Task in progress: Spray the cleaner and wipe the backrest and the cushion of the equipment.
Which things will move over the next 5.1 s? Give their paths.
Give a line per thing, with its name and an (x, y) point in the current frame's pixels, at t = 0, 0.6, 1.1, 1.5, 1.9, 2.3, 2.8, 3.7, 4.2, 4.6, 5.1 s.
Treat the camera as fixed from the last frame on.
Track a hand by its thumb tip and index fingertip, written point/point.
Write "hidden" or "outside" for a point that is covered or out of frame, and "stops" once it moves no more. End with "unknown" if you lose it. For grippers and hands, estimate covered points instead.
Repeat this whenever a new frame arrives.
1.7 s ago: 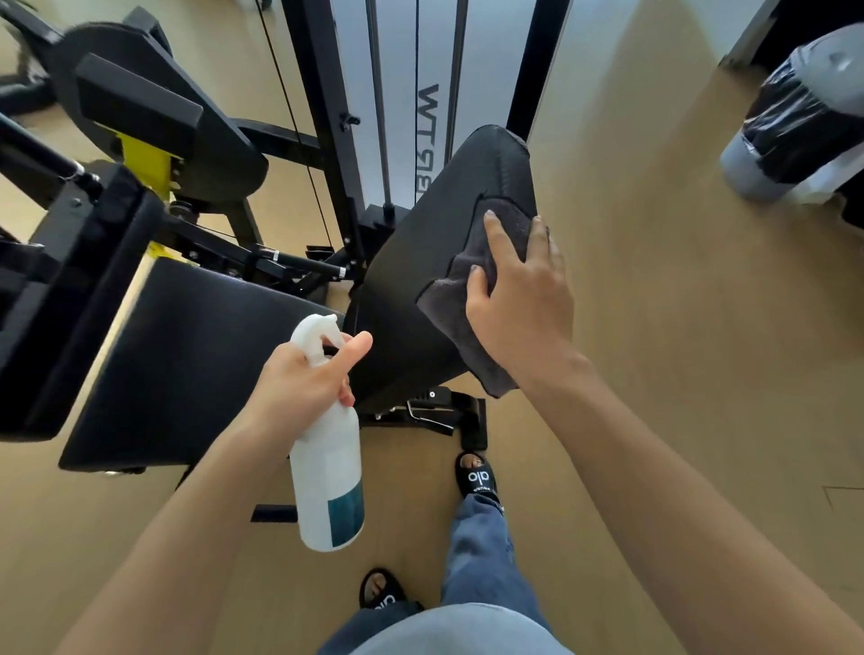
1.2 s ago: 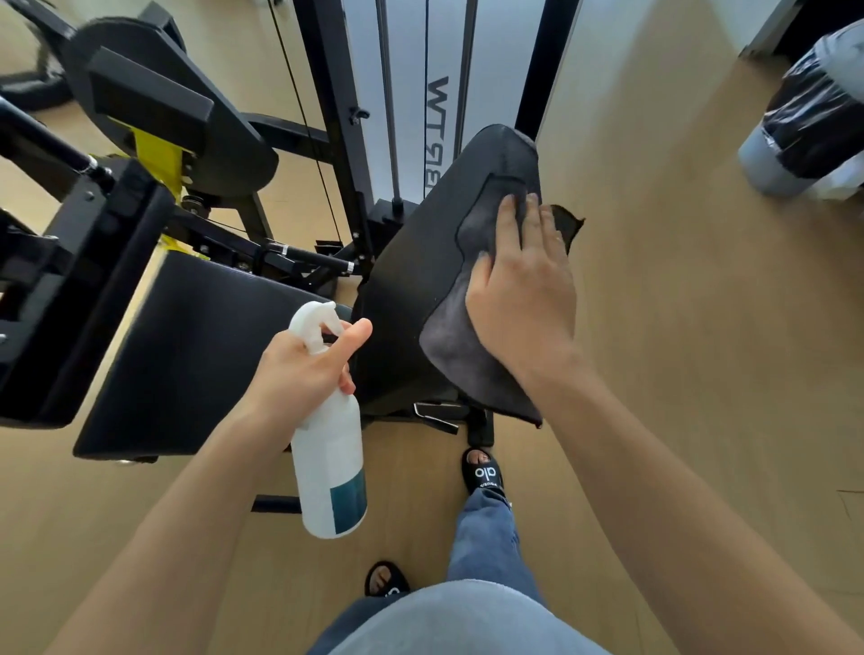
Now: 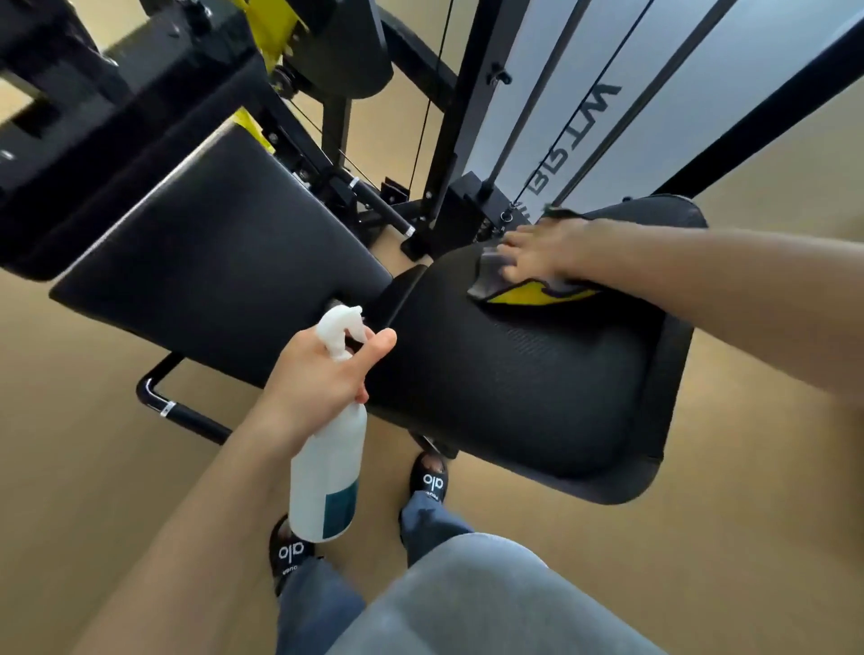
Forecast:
white spray bottle with teal label: (329, 439) (382, 417) (331, 522) (287, 521) (224, 490) (245, 459) (286, 392) (302, 393) (313, 378) (257, 435) (218, 506)
gray and yellow cleaning cloth: (533, 267) (616, 375) (532, 442) (424, 400) (435, 394) (402, 394) (417, 308) (538, 268) (432, 285) (393, 376) (478, 407)
left hand: (387, 325)/(371, 360) (456, 314)/(427, 351) (376, 393)/(355, 440) (327, 389)/(320, 457) (303, 369)/(280, 407) (306, 352)/(284, 392) (325, 303)/(315, 334) (358, 294)/(340, 351) (353, 293)/(345, 335) (317, 332)/(298, 389) (299, 380)/(271, 447)
right hand: (526, 274)/(507, 254) (584, 373)/(568, 337) (449, 478)/(416, 430) (366, 411)/(354, 391) (420, 449)/(388, 399) (366, 409)/(354, 383) (396, 298)/(407, 294) (507, 243)/(547, 229) (422, 271)/(448, 264) (360, 387)/(376, 339) (454, 451)/(435, 391)

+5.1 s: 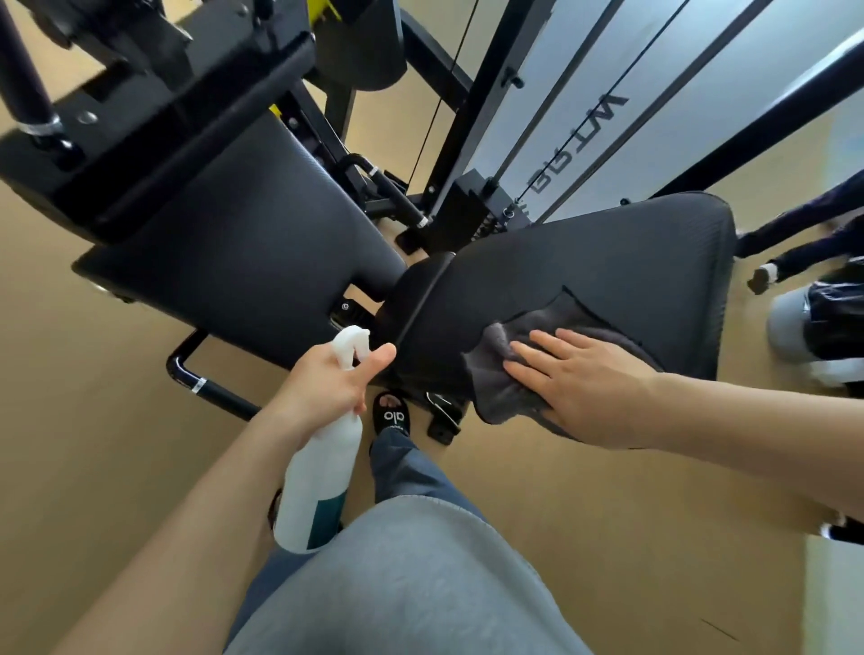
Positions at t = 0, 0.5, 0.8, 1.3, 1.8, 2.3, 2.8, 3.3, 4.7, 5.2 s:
white spray bottle with teal label: (324, 452) (360, 401) (392, 347) (389, 359) (359, 384) (326, 428) (348, 433) (366, 381) (321, 353) (271, 370)
gray and yellow cleaning cloth: (547, 365) (497, 283) (539, 245) (528, 246) (440, 284) (402, 370) (492, 376) (415, 328) (451, 334) (380, 358)
left hand: (391, 341)/(365, 402) (398, 308)/(389, 349) (421, 269)/(412, 318) (420, 281)/(412, 323) (377, 301)/(373, 336) (360, 323)/(350, 383) (392, 329)/(378, 390) (384, 298)/(379, 334) (374, 292)/(350, 318) (324, 306)/(306, 336)
right hand: (528, 402)/(503, 354) (476, 281)/(462, 273) (530, 216)/(530, 225) (519, 220)/(532, 227) (429, 281)/(444, 270) (407, 403)/(394, 371) (506, 423)/(474, 413) (401, 324)/(401, 318) (424, 344)/(450, 313) (365, 357)/(357, 350)

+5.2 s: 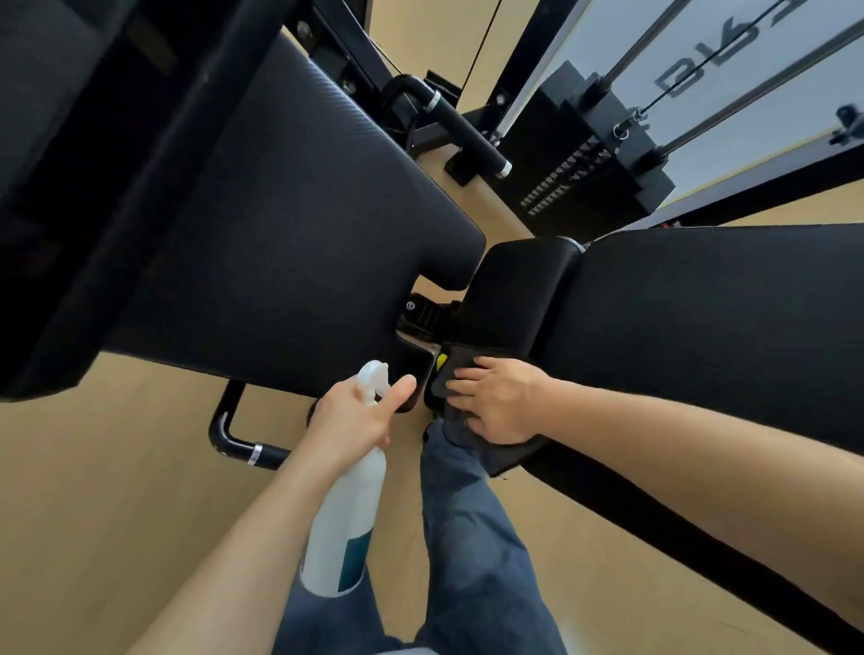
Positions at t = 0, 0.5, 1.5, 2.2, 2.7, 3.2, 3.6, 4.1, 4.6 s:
white spray bottle with teal label: (350, 489) (426, 446) (425, 444) (370, 483) (408, 457) (425, 436) (336, 490) (292, 529) (337, 449)
gray and yellow cleaning cloth: (479, 409) (480, 302) (493, 262) (452, 379) (514, 273) (531, 237) (533, 266) (449, 402) (447, 390)
left hand: (407, 373)/(386, 416) (444, 343)/(441, 387) (448, 352)/(441, 395) (433, 372)/(405, 410) (449, 340)/(432, 384) (460, 326)/(448, 386) (416, 368)/(382, 414) (387, 410)/(353, 442) (394, 360)/(378, 386)
right hand: (461, 415)/(444, 391) (467, 290)/(461, 277) (482, 271)/(505, 239) (449, 427)/(425, 380) (510, 280)/(525, 234) (535, 256)/(542, 238) (528, 347)/(542, 286) (455, 435)/(449, 382) (424, 422)/(414, 374)

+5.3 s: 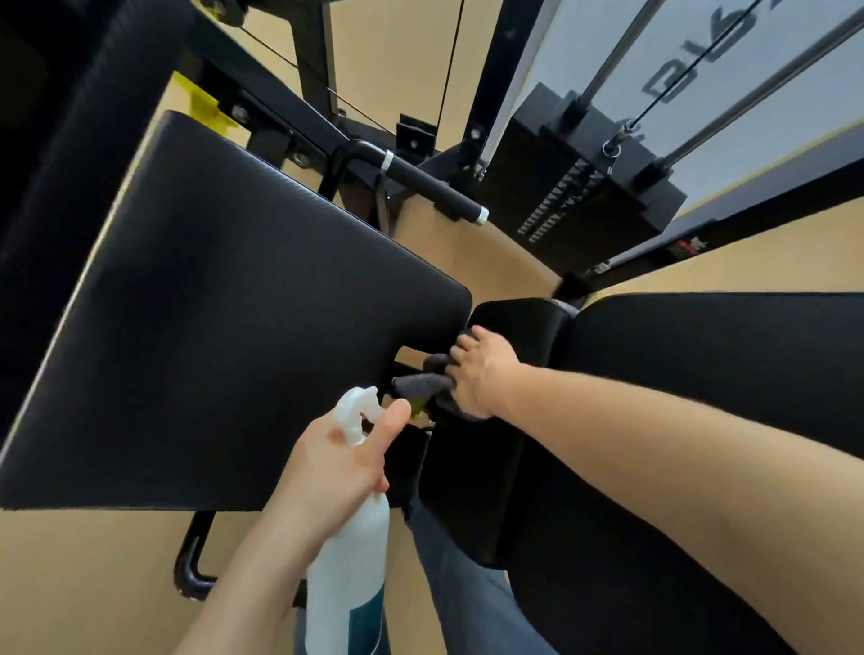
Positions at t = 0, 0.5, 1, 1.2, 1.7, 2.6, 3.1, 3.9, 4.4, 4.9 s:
white spray bottle with teal label: (350, 537) (360, 516) (350, 349) (381, 316) (361, 312) (235, 486) (245, 550) outside outside outside
gray and yellow cleaning cloth: (443, 386) (474, 357) (516, 318) (514, 314) (518, 311) (447, 449) (452, 486) (412, 554) (414, 640) outside
left hand: (395, 398)/(378, 436) (425, 361)/(405, 397) (420, 238)/(392, 258) (445, 213)/(409, 228) (412, 208)/(377, 224) (257, 362)/(248, 392) (321, 455)/(296, 454) (233, 582)/(209, 608) (162, 602)/(164, 603) outside

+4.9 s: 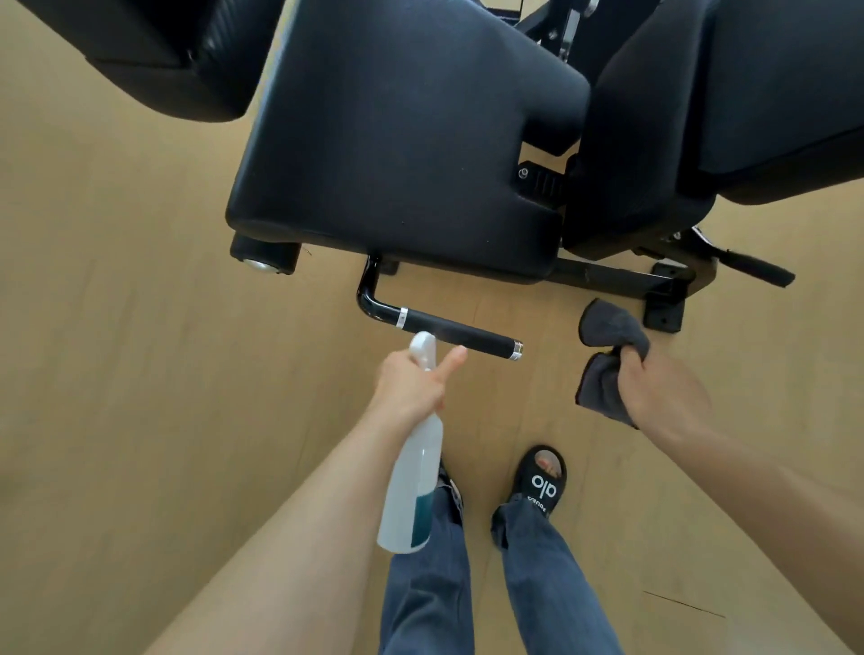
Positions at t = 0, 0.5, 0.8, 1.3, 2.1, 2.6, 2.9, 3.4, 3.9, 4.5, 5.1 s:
white spray bottle with teal label: (414, 452) (419, 436) (365, 386) (360, 365) (358, 364) (350, 336) (384, 209) (459, 55) (467, 20) (459, 24) (457, 29)
gray and yellow cleaning cloth: (612, 359) (535, 343) (442, 337) (440, 338) (443, 334) (563, 350) (542, 193) outside outside outside outside
left hand: (461, 342)/(436, 379) (446, 325)/(428, 362) (378, 283)/(374, 326) (385, 271)/(374, 312) (389, 267)/(377, 303) (404, 226)/(383, 276) (452, 50)/(426, 138) outside outside outside outside/(480, 3)
right hand: (630, 344)/(624, 363) (551, 328)/(546, 322) (407, 349)/(437, 313) (401, 333)/(412, 326) (404, 338)/(409, 319) (559, 348)/(560, 341) (533, 166)/(543, 173) outside outside outside outside

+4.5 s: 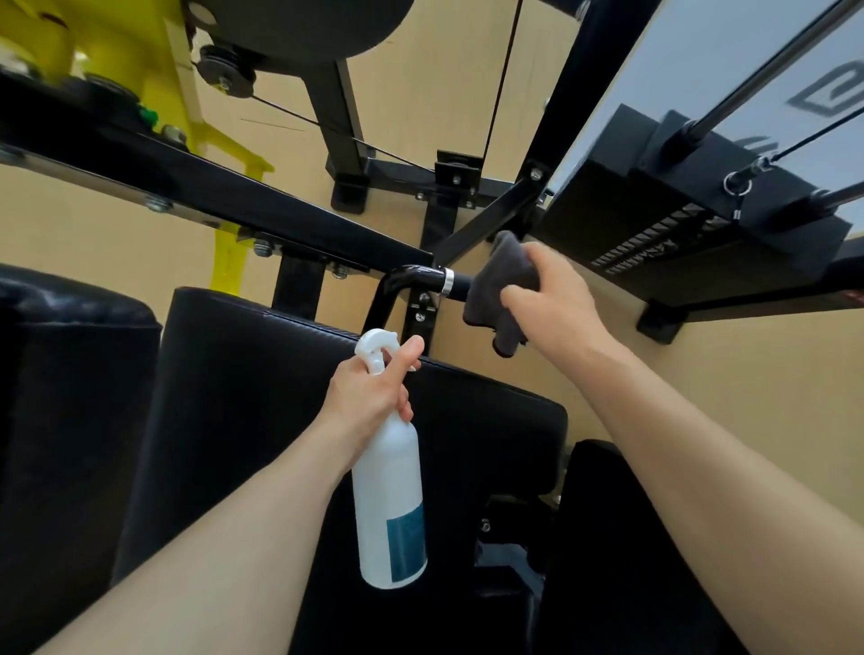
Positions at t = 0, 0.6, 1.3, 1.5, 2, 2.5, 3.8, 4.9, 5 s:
white spray bottle with teal label: (387, 466) (385, 467) (387, 468) (388, 467) (388, 465) (388, 466) (359, 608) (311, 647) (309, 650)
gray and yellow cleaning cloth: (501, 290) (493, 310) (510, 294) (508, 292) (510, 296) (527, 305) (560, 393) (387, 440) (378, 419)
left hand: (417, 335)/(421, 372) (420, 340)/(420, 373) (420, 337)/(421, 379) (420, 340)/(421, 376) (421, 338)/(423, 371) (417, 340)/(419, 374) (343, 461)/(359, 487) (288, 516)/(307, 536) (286, 515)/(307, 538)
right hand: (509, 288)/(504, 262) (495, 319)/(491, 250) (469, 307)/(464, 281) (456, 297)/(451, 278) (462, 297)/(474, 285) (474, 303)/(479, 291) (551, 394)/(554, 368) (371, 446)/(375, 394) (363, 420)/(366, 367)

